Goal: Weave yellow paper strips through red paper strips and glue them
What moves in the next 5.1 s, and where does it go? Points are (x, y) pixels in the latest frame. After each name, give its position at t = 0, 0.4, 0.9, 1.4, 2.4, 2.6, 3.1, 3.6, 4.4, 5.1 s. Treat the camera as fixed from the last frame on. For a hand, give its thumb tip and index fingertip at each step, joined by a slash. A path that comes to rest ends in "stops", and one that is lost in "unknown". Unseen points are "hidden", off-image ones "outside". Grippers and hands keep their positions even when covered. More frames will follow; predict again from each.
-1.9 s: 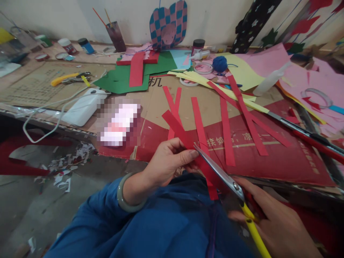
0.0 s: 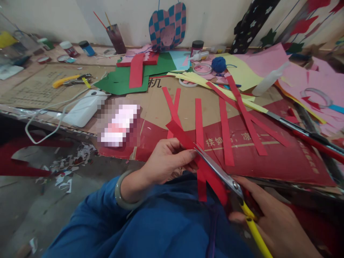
red paper strip: (198, 159) (202, 163) (204, 164) (203, 163) (203, 163) (203, 163) (205, 167) (202, 158) (203, 162) (204, 162)
left hand: (205, 152)/(197, 152) (206, 153)/(198, 153) (203, 150)/(196, 151) (203, 148)/(195, 149) (204, 150)/(200, 149) (205, 150)/(201, 150) (208, 155)/(204, 154) (204, 145)/(195, 147) (208, 155)/(201, 158) (210, 159)/(205, 161)

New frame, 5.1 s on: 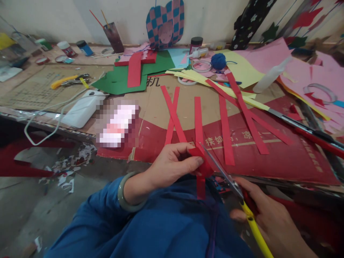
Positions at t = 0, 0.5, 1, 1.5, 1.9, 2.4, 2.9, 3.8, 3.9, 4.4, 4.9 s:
scissors with yellow and red handles: (240, 196) (257, 169) (272, 142) stops
red paper strip: (203, 162) (194, 144) (192, 133) (199, 135) (200, 132) (188, 133) (207, 130) (203, 141) (200, 141) (194, 142) (196, 143)
red paper strip: (199, 140) (199, 140) (199, 140) (199, 140) (199, 140) (199, 140) (199, 140) (190, 144) (187, 141) (187, 147) (182, 146)
left hand: (209, 159)/(204, 161) (192, 127)/(185, 127) (184, 103)/(183, 104) (175, 82)/(174, 82) (183, 79)/(181, 77) (183, 85)/(182, 82) (219, 76)/(222, 75) (192, 123)/(194, 123) (191, 122)/(194, 122) (187, 131)/(191, 129) (181, 148)/(183, 141)

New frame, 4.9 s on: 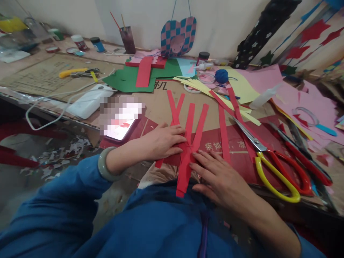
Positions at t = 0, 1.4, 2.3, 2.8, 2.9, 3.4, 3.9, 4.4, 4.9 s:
red paper strip: (195, 146) (215, 134) stops
red paper strip: (187, 145) (183, 136) (202, 146) (200, 149) stops
red paper strip: (176, 123) (178, 130) (178, 128) (189, 141) (188, 142) (190, 145) stops
red paper strip: (173, 126) (171, 130) (171, 128) (181, 143) (180, 144) (179, 145) stops
left hand: (182, 149)/(184, 143) (165, 142)/(180, 139) (173, 145)/(178, 144) (183, 155)/(190, 153) (180, 147)/(188, 144) (182, 145)/(185, 139) (183, 145)/(187, 138) (185, 144)/(188, 137) (188, 150)/(189, 143)
right hand: (193, 181)/(190, 166) (189, 160)/(184, 152) (201, 165)/(198, 153) (199, 152)/(193, 141) (196, 150)/(190, 139) (194, 149)/(188, 142) (193, 150)/(188, 142) (192, 150)/(185, 142) (202, 149)/(199, 140)

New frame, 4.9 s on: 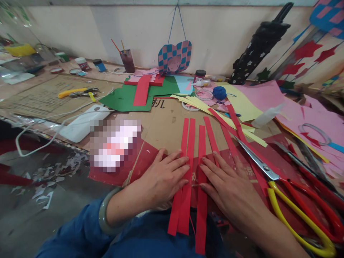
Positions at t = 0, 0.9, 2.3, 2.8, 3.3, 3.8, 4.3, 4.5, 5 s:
red paper strip: (217, 155) (217, 155) (219, 165) (214, 170) (207, 170) stops
red paper strip: (202, 183) (199, 172) stops
red paper strip: (235, 155) (235, 155) (235, 155) (235, 155) (235, 155) (235, 155) (235, 155) (238, 163) (223, 164)
left hand: (188, 179)/(190, 169) (187, 178)/(190, 167) (190, 181)/(192, 167) (196, 190)/(195, 173) stops
right hand: (204, 179)/(200, 166) (201, 168)/(195, 158) (224, 185)/(218, 167) (215, 191)/(209, 174) (206, 190)/(203, 175) (204, 190)/(202, 173) (215, 189)/(211, 170) (232, 185)/(233, 169) (218, 190)/(217, 173)

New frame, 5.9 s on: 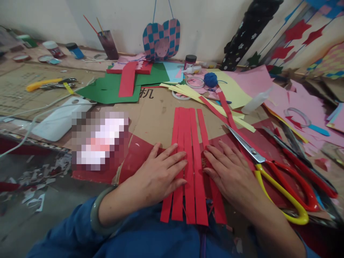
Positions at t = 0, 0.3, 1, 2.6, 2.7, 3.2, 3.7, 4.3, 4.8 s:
scissors with yellow and red handles: (261, 161) (261, 161) (261, 161) (340, 170) stops
red paper strip: (233, 126) (233, 126) (233, 126) (233, 126) (233, 126) (235, 131) (237, 137) (234, 141) (236, 141)
red paper strip: (224, 119) (224, 119) (224, 119) (224, 119) (224, 119) (224, 119) (242, 131) (231, 126) (230, 125)
right hand: (207, 166)/(204, 153) (206, 166)/(201, 153) (202, 167)/(199, 154) (323, 167)/(311, 150) (286, 169)/(272, 153) (238, 166)/(232, 153) (243, 150)/(233, 142) (224, 126)/(219, 124) (225, 135)/(221, 126)

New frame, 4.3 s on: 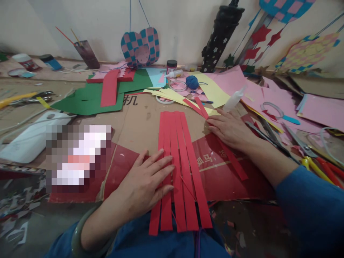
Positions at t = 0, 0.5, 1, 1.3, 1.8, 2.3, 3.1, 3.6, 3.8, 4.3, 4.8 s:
red paper strip: (219, 139) (220, 139) (219, 142) (217, 142) (217, 145) (209, 153) (204, 163) (201, 165) (202, 160) (200, 171) (198, 171)
red paper strip: (215, 125) (214, 124) (216, 127) (219, 129) (227, 137) (218, 134) (220, 137) stops
right hand: (208, 126)/(205, 124) (210, 134)/(206, 125) (213, 141)/(205, 134) (219, 141)/(215, 134) (212, 150)/(210, 139) (208, 160)/(202, 147) (205, 164)/(199, 150) (202, 162)/(196, 148) (203, 159)/(197, 145) (204, 170)/(196, 154) (200, 168)/(194, 151)

